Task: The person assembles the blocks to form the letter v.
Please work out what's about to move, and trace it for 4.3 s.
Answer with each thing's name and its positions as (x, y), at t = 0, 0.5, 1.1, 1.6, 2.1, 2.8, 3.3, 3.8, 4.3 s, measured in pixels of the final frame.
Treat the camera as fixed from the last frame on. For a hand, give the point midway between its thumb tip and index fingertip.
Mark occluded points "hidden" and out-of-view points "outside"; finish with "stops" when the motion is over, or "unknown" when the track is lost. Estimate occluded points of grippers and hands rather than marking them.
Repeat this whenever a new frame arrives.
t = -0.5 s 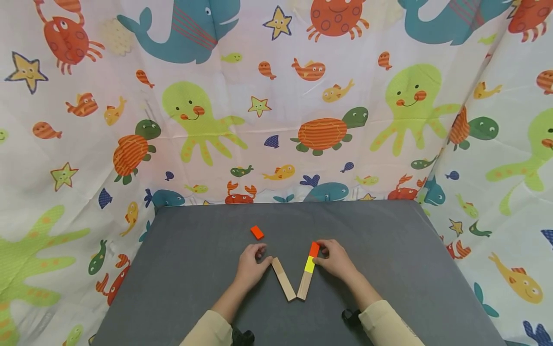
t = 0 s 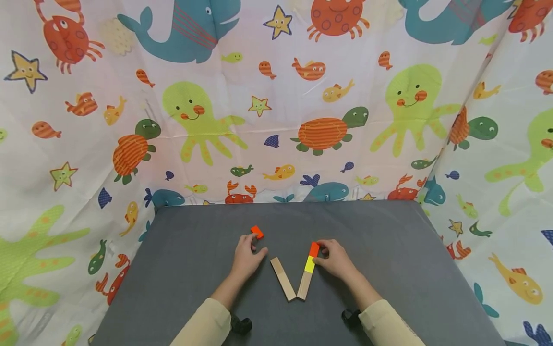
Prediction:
small red-orange block: (257, 232) (257, 233) (257, 231) (259, 234) (261, 238) (269, 246) (269, 249) stops
left hand: (265, 240) (261, 232) (259, 230) (262, 233) (265, 238) (272, 245) stops

